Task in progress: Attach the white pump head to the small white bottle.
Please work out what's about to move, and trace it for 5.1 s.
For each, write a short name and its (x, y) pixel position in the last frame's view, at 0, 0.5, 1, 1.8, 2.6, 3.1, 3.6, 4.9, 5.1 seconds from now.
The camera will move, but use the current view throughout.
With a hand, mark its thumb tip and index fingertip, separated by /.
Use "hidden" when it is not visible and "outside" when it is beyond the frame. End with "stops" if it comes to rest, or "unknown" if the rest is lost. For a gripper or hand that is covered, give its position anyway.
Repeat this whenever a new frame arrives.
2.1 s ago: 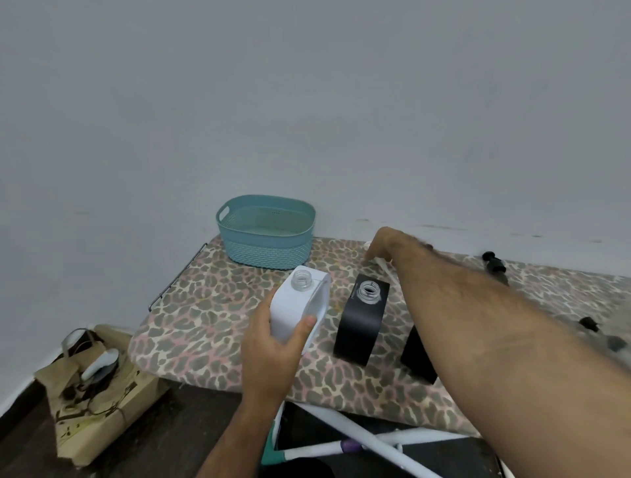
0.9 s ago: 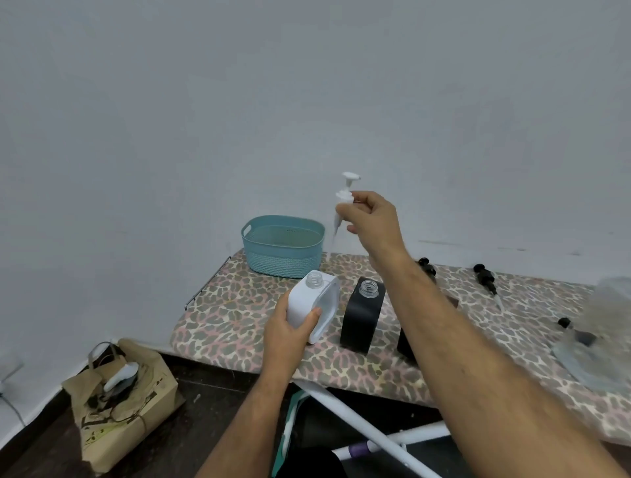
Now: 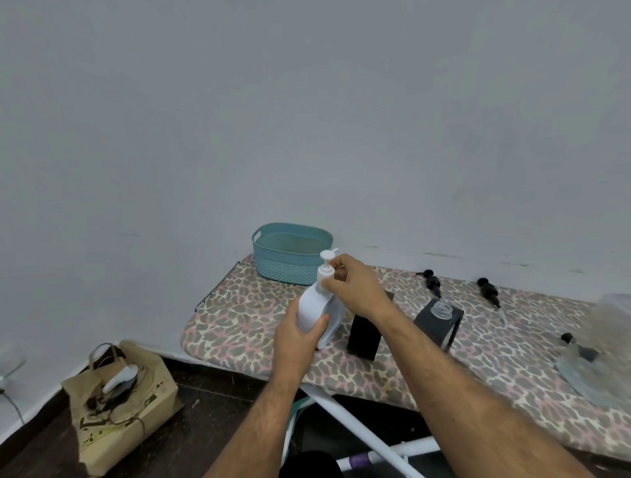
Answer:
small white bottle: (320, 312) (318, 316) (307, 321) (302, 318) stops
white pump head: (326, 267) (323, 274) (315, 277) (307, 275) (303, 275) stops
left hand: (327, 314)/(312, 294) (322, 314)/(311, 294) (306, 318)/(302, 293) (294, 314)/(294, 287) (289, 312)/(292, 284) (289, 313)/(290, 285) (290, 314)/(291, 288) (290, 312)/(288, 288) (288, 311)/(286, 287)
right hand: (324, 277)/(326, 267) (322, 285)/(327, 284) (308, 288)/(310, 278) (295, 290)/(304, 277) (289, 289)/(296, 274) (295, 288)/(297, 280) (291, 289)/(301, 278) (292, 287)/(300, 283) (292, 287)/(294, 279)

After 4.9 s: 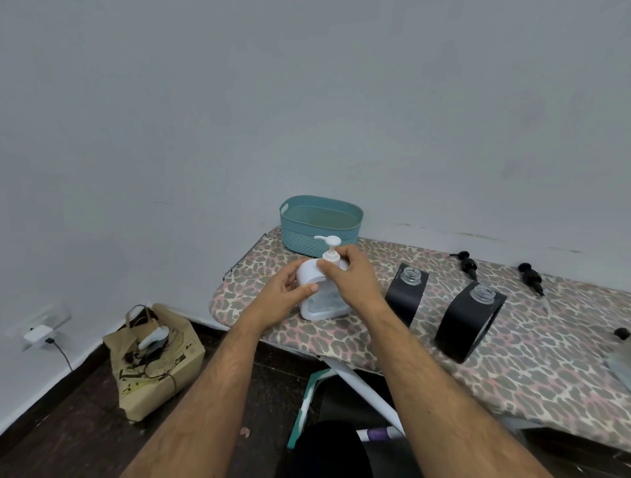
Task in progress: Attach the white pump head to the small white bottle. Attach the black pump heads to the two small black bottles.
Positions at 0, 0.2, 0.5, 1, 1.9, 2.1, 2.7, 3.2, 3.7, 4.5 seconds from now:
small white bottle: (323, 292) (323, 292) (322, 291) (314, 291) (309, 281) stops
white pump head: (331, 249) (330, 249) (330, 249) (329, 249) (314, 243) stops
small black bottle: (405, 294) (405, 294) (405, 294) (405, 294) (405, 294) (405, 294) (410, 296) (396, 282) (400, 278) (392, 292)
black pump head: (467, 264) (467, 264) (467, 264) (467, 264) (467, 264) (467, 264) (467, 264) (467, 264) (470, 264) (445, 192)
left hand: (318, 286)/(316, 262) (316, 285)/(314, 261) (318, 284)/(313, 261) (318, 285)/(314, 263) (311, 275)/(298, 254) (302, 269)/(280, 252) (431, 317)/(400, 284) (397, 296)/(383, 274) (405, 294)/(383, 268) (388, 299)/(377, 271)
right hand: (321, 260)/(329, 257) (320, 260)/(323, 253) (322, 258)/(324, 254) (322, 255)/(330, 254) (326, 258)/(330, 248) (335, 256)/(342, 243) (456, 217)/(458, 219) (479, 252)/(485, 259) (458, 262)/(473, 276) (442, 198)/(442, 190)

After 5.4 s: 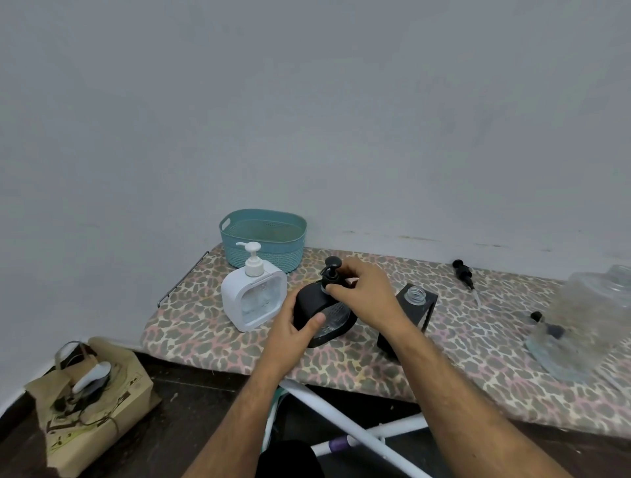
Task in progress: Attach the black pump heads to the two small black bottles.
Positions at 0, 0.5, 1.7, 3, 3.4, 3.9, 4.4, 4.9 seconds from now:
right hand: (328, 287)/(329, 278) (330, 283)/(337, 240) (321, 288)/(338, 247) (331, 288)/(322, 274) (325, 287)/(323, 269) (318, 287)/(326, 276) (321, 285)/(323, 278) (326, 287)/(321, 279)

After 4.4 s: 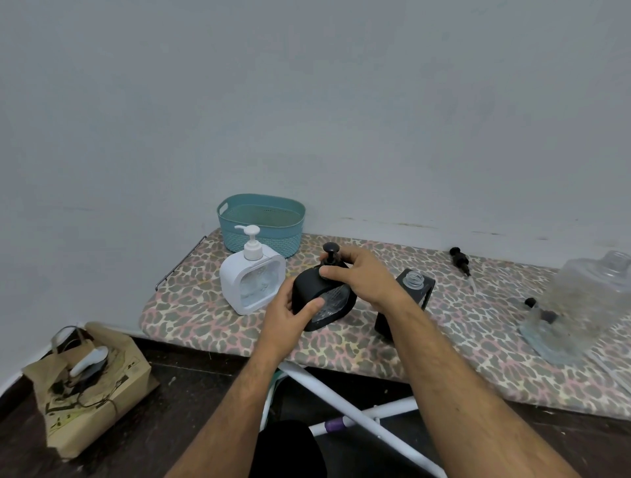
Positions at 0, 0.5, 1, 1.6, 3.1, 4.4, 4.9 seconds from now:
small black bottle: (411, 296) (411, 296) (411, 296) (411, 296) (456, 302) (456, 294) (464, 309)
black pump head: (460, 260) (460, 260) (460, 260) (460, 260) (467, 255) (464, 219) (443, 223)
left hand: (320, 298)/(312, 275) (320, 298)/(311, 275) (321, 298)/(311, 277) (324, 299)/(314, 278) (429, 316)/(395, 283) (408, 315)/(392, 291) (413, 309)/(392, 284)
right hand: (320, 269)/(322, 262) (325, 271)/(320, 264) (319, 266)/(330, 263) (319, 261)/(331, 264) (461, 257)/(468, 258) (461, 211)/(458, 217) (444, 225)/(445, 217)

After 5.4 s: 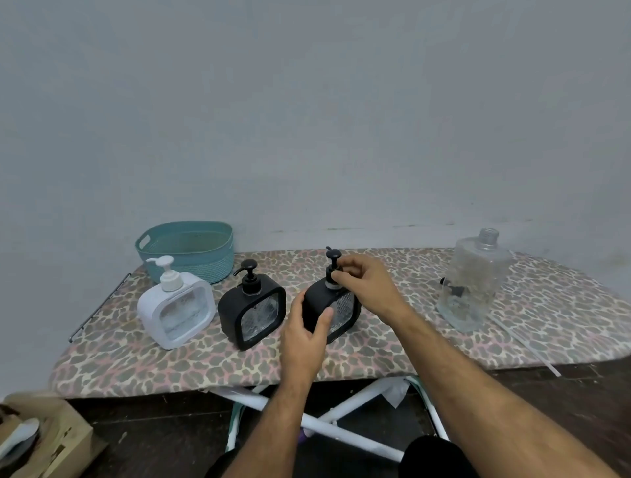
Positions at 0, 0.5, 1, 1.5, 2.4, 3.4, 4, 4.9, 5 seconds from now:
right hand: (333, 274)/(332, 265) (332, 279)/(340, 256) (331, 283)/(340, 245) (334, 280)/(342, 240) (332, 282)/(337, 247) (334, 281)/(326, 272) (331, 282)/(325, 273) (332, 283)/(326, 275) (331, 284)/(328, 269)

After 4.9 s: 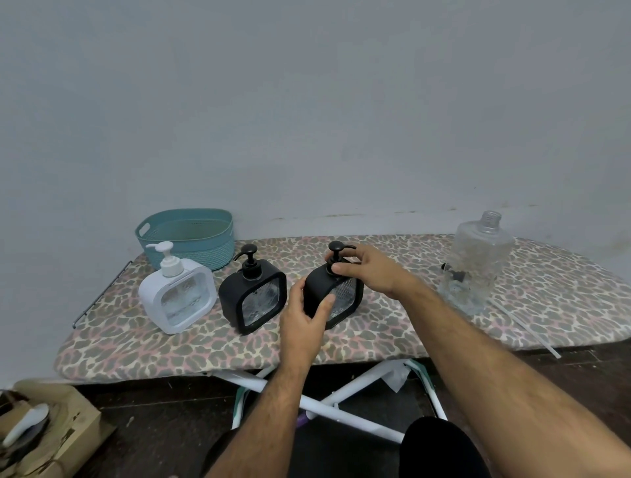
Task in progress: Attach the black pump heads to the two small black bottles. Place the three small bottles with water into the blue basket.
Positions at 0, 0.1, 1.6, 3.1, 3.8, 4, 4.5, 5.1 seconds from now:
small white bottle: (178, 297) (178, 297) (178, 297) (178, 297) (178, 298) (172, 280) (161, 208) (174, 228)
white pump head: (170, 260) (170, 260) (170, 260) (170, 260) (173, 260) (166, 243) (154, 172) (167, 201)
small black bottle: (333, 295) (333, 295) (329, 297) (349, 280) (349, 280) (349, 280) hidden hidden
left hand: (333, 295)/(313, 277) (332, 297)/(313, 278) (332, 297)/(312, 279) (177, 288)/(166, 279) (171, 303)/(148, 281) (165, 286)/(138, 268) (160, 208)/(133, 196) (173, 229)/(148, 216)
right hand: (332, 267)/(326, 259) (331, 268)/(328, 253) (326, 263)/(333, 262) (220, 258)/(221, 243) (197, 275)/(196, 263) (189, 257)/(186, 243) (187, 188)/(183, 188) (193, 215)/(188, 217)

